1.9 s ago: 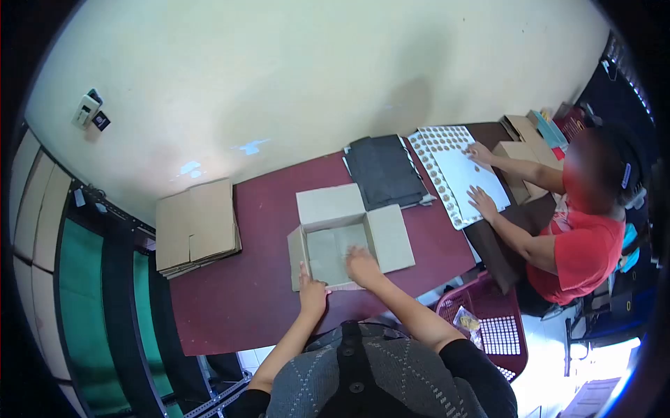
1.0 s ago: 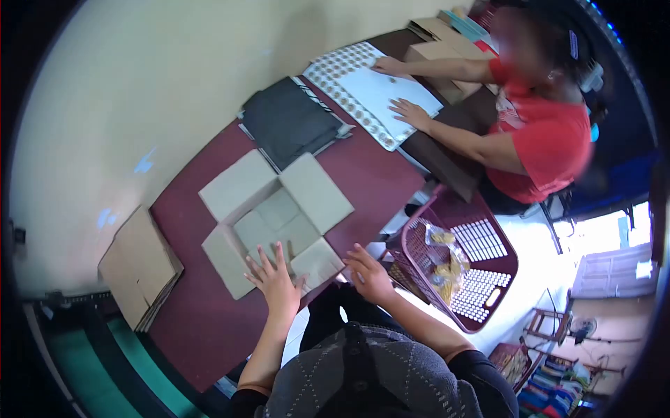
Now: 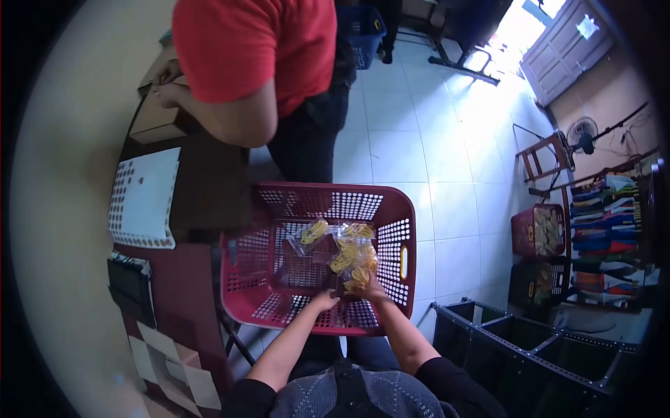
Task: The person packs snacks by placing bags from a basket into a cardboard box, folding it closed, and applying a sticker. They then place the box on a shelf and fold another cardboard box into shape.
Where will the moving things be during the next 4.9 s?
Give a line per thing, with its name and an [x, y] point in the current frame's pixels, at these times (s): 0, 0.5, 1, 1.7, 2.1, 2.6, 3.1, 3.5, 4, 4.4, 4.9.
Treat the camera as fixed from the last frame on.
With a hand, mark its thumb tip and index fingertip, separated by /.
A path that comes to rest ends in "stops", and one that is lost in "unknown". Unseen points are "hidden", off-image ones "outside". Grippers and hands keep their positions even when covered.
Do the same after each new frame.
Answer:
clear bag of yellow snacks: [354, 282] [345, 281] [321, 276] [276, 266] stops
clear bag of yellow snacks: hidden [352, 290] [307, 285] [293, 275] [290, 271] [286, 266] stops
clear bag of yellow snacks: [362, 268] [362, 268] [359, 265] [355, 258] [344, 270] [336, 268] stops
clear bag of yellow snacks: [342, 261] [342, 261] [342, 261] [342, 261] [342, 261] [316, 277] [305, 266] [308, 269] [276, 268] [266, 272] [275, 270]
clear bag of yellow snacks: [352, 249] [352, 249] [352, 249] [352, 249] [352, 249] [340, 246] [321, 252] [312, 266] [280, 263] [270, 268] [279, 265]
clear bag of yellow snacks: [313, 233] [313, 233] [313, 233] [313, 233] [313, 233] [313, 233] [313, 233] [313, 233] [313, 233] [298, 234] [333, 232]
clear bag of yellow snacks: [358, 231] [358, 231] [358, 231] [358, 231] [358, 231] [358, 231] [358, 231] [358, 231] [347, 241] [350, 240] [354, 238]
left hand: [341, 299]/[334, 290] [344, 287]/[336, 282] [316, 281]/[318, 269] [283, 272]/[262, 260] [305, 264]/[295, 249] [316, 278]/[307, 267] [304, 259]/[305, 260] [309, 262]/[315, 266] [284, 265]/[277, 258] [272, 267]/[264, 266] [282, 265]/[275, 262]
right hand: [351, 287]/[364, 269] [350, 292]/[354, 275] [359, 268]/[363, 251] [358, 275]/[355, 241] [347, 286]/[346, 274] [337, 253]/[350, 235] [331, 256]/[330, 250] [317, 276]/[317, 268] [353, 246]/[357, 226] [305, 242]/[301, 222] [332, 243]/[338, 219]

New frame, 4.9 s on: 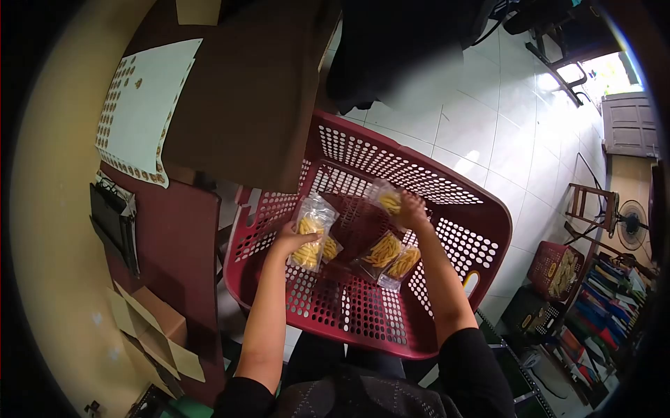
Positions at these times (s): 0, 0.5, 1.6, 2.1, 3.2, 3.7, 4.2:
clear bag of yellow snacks: [304, 228] [304, 228] [312, 234] [336, 257] [300, 353] [172, 407] outside
clear bag of yellow snacks: [330, 248] [330, 248] [330, 259] [370, 285] [370, 285] [370, 285] hidden
clear bag of yellow snacks: [382, 252] [382, 252] [393, 262] [403, 261] [403, 261] [403, 261] hidden
clear bag of yellow snacks: [307, 237] [381, 210] [360, 208] [360, 208] [360, 208] [360, 208] hidden
clear bag of yellow snacks: [313, 231] [388, 203] [374, 210] [374, 210] [374, 210] [374, 210] hidden
clear bag of yellow snacks: [387, 200] [413, 216] [414, 221] [414, 221] [414, 221] hidden hidden
left hand: [319, 236]/[308, 224] [395, 211]/[383, 196] [336, 248]/[311, 213] [354, 262]/[322, 227] [314, 355]/[290, 322] [175, 409]/[163, 394] outside/[168, 416]
right hand: [386, 218]/[402, 189] [406, 226]/[419, 208] [381, 271]/[385, 251] [368, 261]/[368, 246] [314, 346]/[309, 334] [173, 404]/[171, 393] [169, 415]/[172, 410]

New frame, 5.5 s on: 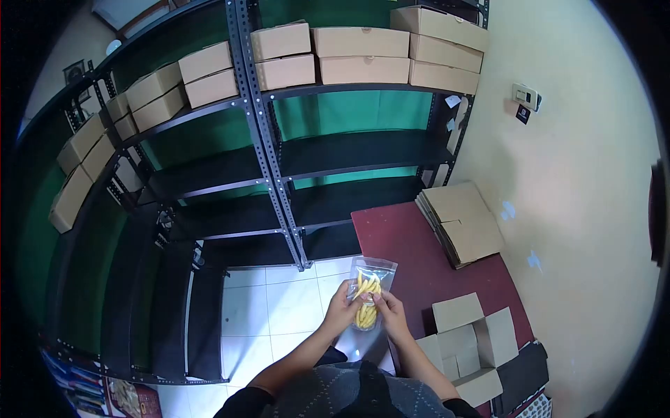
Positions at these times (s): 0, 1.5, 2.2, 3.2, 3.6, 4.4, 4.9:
clear bag of yellow snacks: [368, 295] [383, 242] [341, 236] [461, 307] [469, 319] [496, 308] [483, 318]
left hand: [366, 295]/[364, 284] [381, 245]/[383, 234] [338, 238]/[335, 228] [458, 306]/[464, 296] [468, 324]/[482, 309] [486, 308]/[501, 297] [485, 312]/[487, 312]
right hand: [376, 297]/[368, 291] [388, 245]/[382, 241] [349, 238]/[342, 235] [470, 313]/[462, 305] [489, 316]/[487, 314] [501, 315]/[505, 310] [490, 321]/[490, 323]

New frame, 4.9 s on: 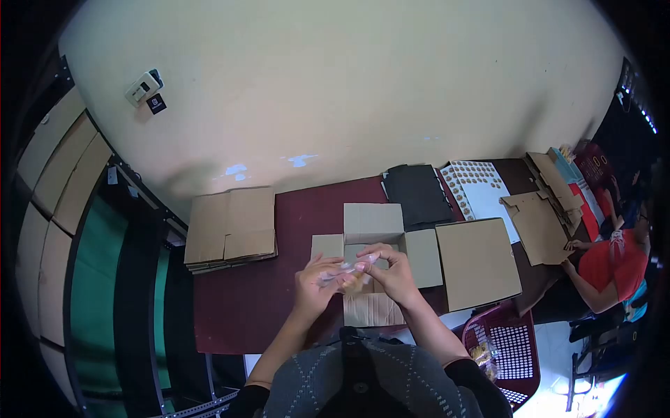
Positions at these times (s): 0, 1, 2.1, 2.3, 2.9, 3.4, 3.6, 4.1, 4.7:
open cardboard box: [375, 261] [375, 261] [375, 261] [375, 261] [375, 261] [365, 263] stops
clear bag of yellow snacks: [353, 276] [357, 260] [355, 265] [374, 256] [357, 273] [346, 276] [346, 275] [343, 265] [343, 265]
left hand: [347, 276]/[346, 269] [362, 276]/[338, 238] [353, 270]/[345, 247] [350, 273]/[344, 250] [349, 292]/[341, 265] unknown
right hand: [360, 268]/[361, 265] [376, 242]/[366, 240] [361, 264]/[358, 252] [381, 249]/[379, 245] [361, 269]/[364, 269] [351, 271]/[359, 265] [352, 268]/[363, 256] [408, 269]/[412, 260] [495, 371]/[499, 367]

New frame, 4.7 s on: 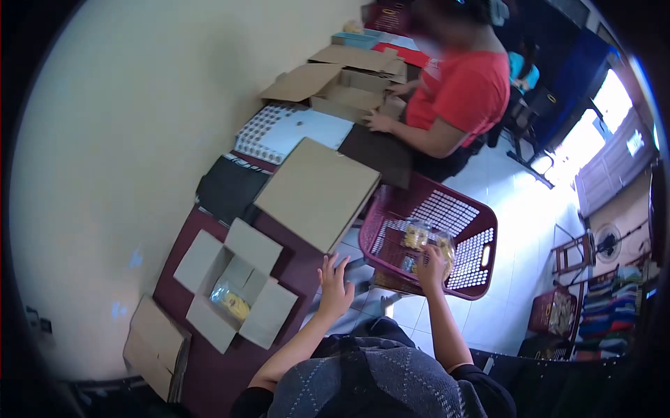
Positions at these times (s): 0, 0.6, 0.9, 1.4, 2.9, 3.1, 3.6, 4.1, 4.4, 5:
clear bag of yellow snacks: [417, 265] [417, 265] [415, 268] [426, 237] [212, 307] [202, 300] [217, 301] [221, 313] [231, 328] [221, 306]
left hand: [348, 283]/[348, 258] [412, 260]/[413, 259] [413, 271]/[411, 279] [425, 242]/[414, 242] [201, 317]/[197, 305] [191, 311]/[185, 300] [222, 317]/[200, 302] [215, 317]/[200, 304] [204, 319]/[207, 316] [211, 315]/[210, 301]
right hand: [424, 255]/[423, 249] [439, 258]/[439, 254] [421, 267]/[424, 262] [432, 245]/[430, 246] [212, 304]/[211, 305] [201, 299]/[203, 298] [205, 308]/[205, 300] [210, 296]/[208, 292] [213, 307]/[209, 306] [199, 290]/[199, 276]

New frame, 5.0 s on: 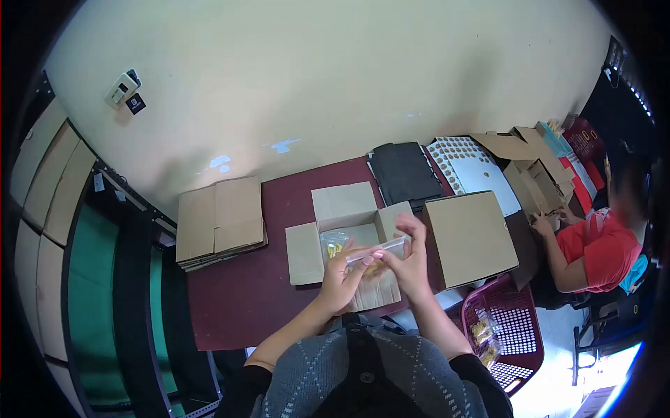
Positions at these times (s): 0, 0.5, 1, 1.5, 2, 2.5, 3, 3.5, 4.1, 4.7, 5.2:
clear bag of yellow snacks: [375, 261] [376, 267] [355, 238] [352, 253] stops
clear bag of yellow snacks: [474, 365] [474, 365] [474, 365] [474, 365] [474, 365] [474, 365] [474, 365] [475, 364] [464, 364] [472, 358] [490, 325]
left hand: [372, 262]/[377, 250] [352, 254]/[354, 226] [353, 248]/[355, 233] [342, 275]/[342, 260] [354, 260]/[352, 234] [433, 305]/[449, 287] [492, 352]/[503, 349] [449, 372]/[441, 375] [452, 355]/[446, 364] [472, 350]/[467, 361] [483, 340]/[483, 329]
right hand: [393, 237]/[401, 227] [397, 238]/[389, 238] [370, 243]/[367, 226] [363, 260]/[366, 240] [370, 257]/[372, 242] [455, 317]/[470, 300] [493, 378]/[502, 373] [476, 366]/[482, 361] [474, 366]/[480, 362] [480, 359]/[478, 359] [505, 336]/[509, 325]

